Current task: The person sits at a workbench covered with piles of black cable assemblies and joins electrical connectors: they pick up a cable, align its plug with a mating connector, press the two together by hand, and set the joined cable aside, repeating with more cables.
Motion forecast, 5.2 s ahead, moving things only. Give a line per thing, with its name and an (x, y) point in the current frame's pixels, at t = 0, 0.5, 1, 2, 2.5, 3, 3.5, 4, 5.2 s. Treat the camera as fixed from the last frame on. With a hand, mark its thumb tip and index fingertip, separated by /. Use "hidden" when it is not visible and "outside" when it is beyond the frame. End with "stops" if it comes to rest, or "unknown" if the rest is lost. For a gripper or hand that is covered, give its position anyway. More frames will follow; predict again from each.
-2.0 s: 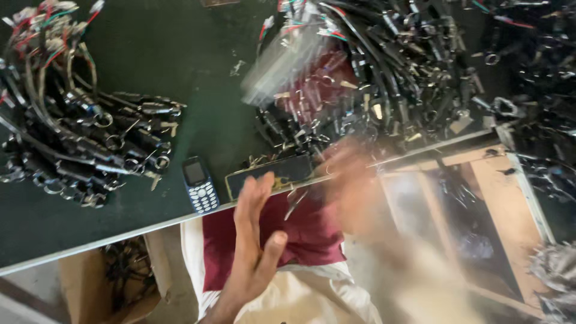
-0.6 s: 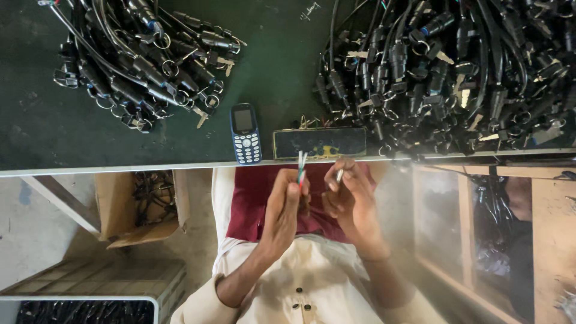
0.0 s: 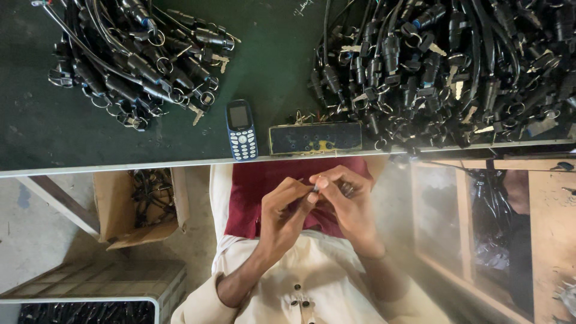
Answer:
black ignition switch cable with white connectors: (311, 200) (306, 195) (314, 197) (312, 190) (309, 196) (313, 204) (311, 201) (310, 199) (296, 199)
left hand: (314, 196)/(315, 191) (307, 190)/(311, 186) (321, 177)/(316, 178) (316, 166)/(311, 167) (308, 160)/(305, 159) (310, 169)/(306, 173) (305, 166)/(299, 175) (302, 161)/(299, 169) (327, 220)/(348, 190)
right hand: (321, 180)/(317, 182) (333, 189)/(323, 174) (351, 177)/(342, 175) (330, 165)/(328, 175) (325, 163)/(323, 168) (321, 162)/(318, 162) (322, 162)/(317, 163) (338, 178)/(332, 167) (355, 219)/(347, 207)

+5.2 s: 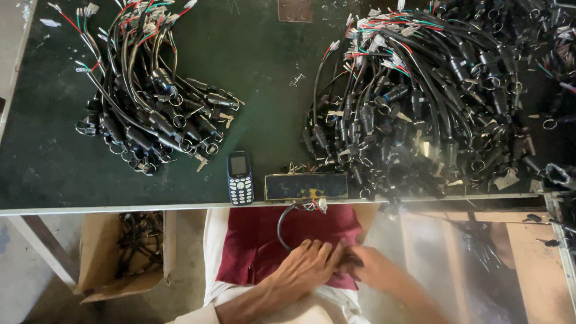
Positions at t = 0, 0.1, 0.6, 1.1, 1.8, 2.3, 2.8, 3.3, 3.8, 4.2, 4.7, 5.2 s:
black ignition switch cable with white connectors: (288, 247) (290, 244) (290, 247) (285, 249) (287, 247) (319, 258) (225, 191) (132, 125) (137, 113) stops
black ignition switch cable with white connectors: hidden hidden hidden hidden hidden hidden hidden hidden (447, 96) (570, 132) (311, 227) (300, 230)
black-headed keys on a ring: hidden hidden hidden (352, 223) (354, 236) (345, 254) (289, 208) (236, 164) (180, 117) stops
left hand: (318, 269)/(337, 238) (325, 263)/(341, 234) (338, 260)/(342, 228) (324, 260)/(337, 234) (327, 255)/(328, 234) (326, 269)/(324, 241) outside (157, 139)/(146, 106) (258, 227)/(263, 210) (299, 245)/(302, 218) (315, 225)/(328, 225) (302, 214)/(312, 219)
right hand: (345, 268)/(337, 256) (342, 263)/(336, 244) (429, 213)/(407, 193) (357, 229)/(369, 200) (344, 237)/(345, 216) (348, 260)/(345, 246) (476, 237)/(469, 231) (459, 172)/(452, 168) (440, 110)/(447, 115) (539, 165)/(512, 158) (355, 218)/(336, 212) (331, 219)/(337, 217)

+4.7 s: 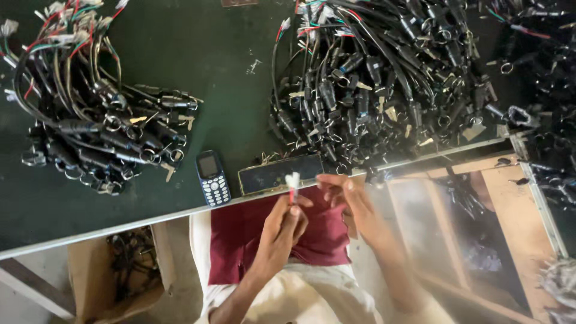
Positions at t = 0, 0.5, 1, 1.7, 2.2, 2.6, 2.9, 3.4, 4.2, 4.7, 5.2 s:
black ignition switch cable with white connectors: (292, 212) (282, 217) (284, 222) (285, 243) (289, 232) (288, 238) (286, 239) (288, 235) (294, 221) (280, 223) (291, 225)
left hand: (297, 208)/(310, 206) (281, 200)/(292, 204) (289, 213)/(297, 218) (286, 213)/(297, 216) (288, 213)/(298, 223) (294, 215)/(302, 222) (291, 212)/(293, 206) (287, 209)/(291, 204) (290, 213)/(291, 214) (284, 215)/(284, 216) (293, 213)/(295, 213)
right hand: (335, 193)/(317, 191) (312, 200)/(316, 196) (320, 202)/(322, 198) (294, 198)/(285, 203) (297, 206)/(291, 207) (296, 204)/(293, 209) (292, 203)/(282, 196) (296, 196)/(293, 195) (292, 200)/(284, 201) (285, 206)/(277, 206) (302, 198)/(295, 202)

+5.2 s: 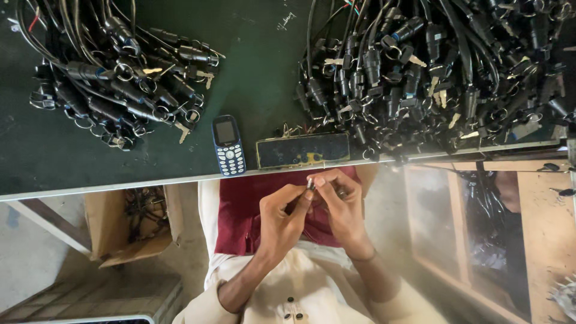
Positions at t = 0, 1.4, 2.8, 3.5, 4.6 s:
left hand: (310, 194)/(311, 194) (314, 178)/(308, 190) (312, 180)/(309, 180) (312, 180)/(309, 180) (302, 180)/(300, 185)
right hand: (321, 179)/(313, 182) (349, 204)/(341, 187) (327, 175)/(323, 181) (326, 176)/(322, 182) (315, 177)/(309, 173)

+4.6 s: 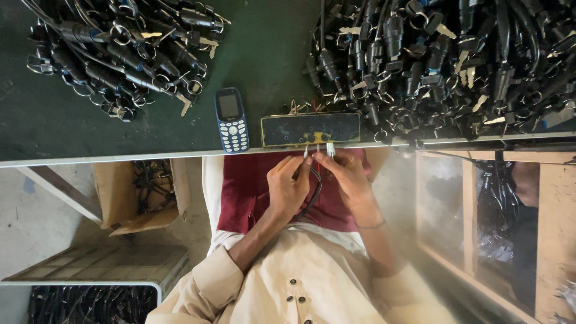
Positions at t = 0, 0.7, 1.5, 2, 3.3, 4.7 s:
black ignition switch cable with white connectors: (315, 193) (311, 194) (304, 185) (300, 187) (320, 197) (325, 198)
black-headed keys on a ring: hidden hidden hidden hidden (357, 179) (350, 191)
left hand: (308, 159)/(305, 164) (299, 156)/(295, 166) (294, 144)/(296, 153) (313, 215)/(333, 191) (325, 207)/(327, 187) (324, 210)/(325, 190)
right hand: (321, 157)/(316, 153) (320, 157)/(316, 153) (304, 192)/(301, 181) (355, 216)/(352, 206) (367, 196)/(376, 150) (383, 167)/(381, 138)

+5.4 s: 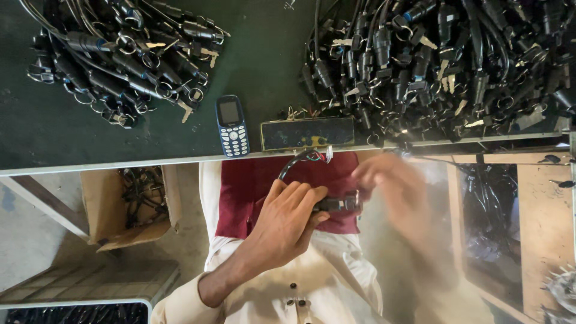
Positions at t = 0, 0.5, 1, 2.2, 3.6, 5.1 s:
black ignition switch cable with white connectors: (326, 204) (312, 202) (273, 167) (173, 61) stops
black ignition switch cable with white connectors: hidden hidden hidden (282, 176) (312, 194) (306, 201)
black-headed keys on a ring: (355, 202) (339, 203) (302, 196) hidden hidden hidden
left hand: (323, 215)/(323, 193) (318, 219)/(323, 198) (245, 165)/(258, 142) (240, 118)/(263, 106) (313, 190)/(319, 197) (309, 194)/(310, 206)
right hand: (368, 180)/(357, 176) (350, 198)/(347, 209) (472, 125)/(451, 132) (318, 202)/(315, 192) (317, 178)/(308, 172) (318, 192)/(315, 181)

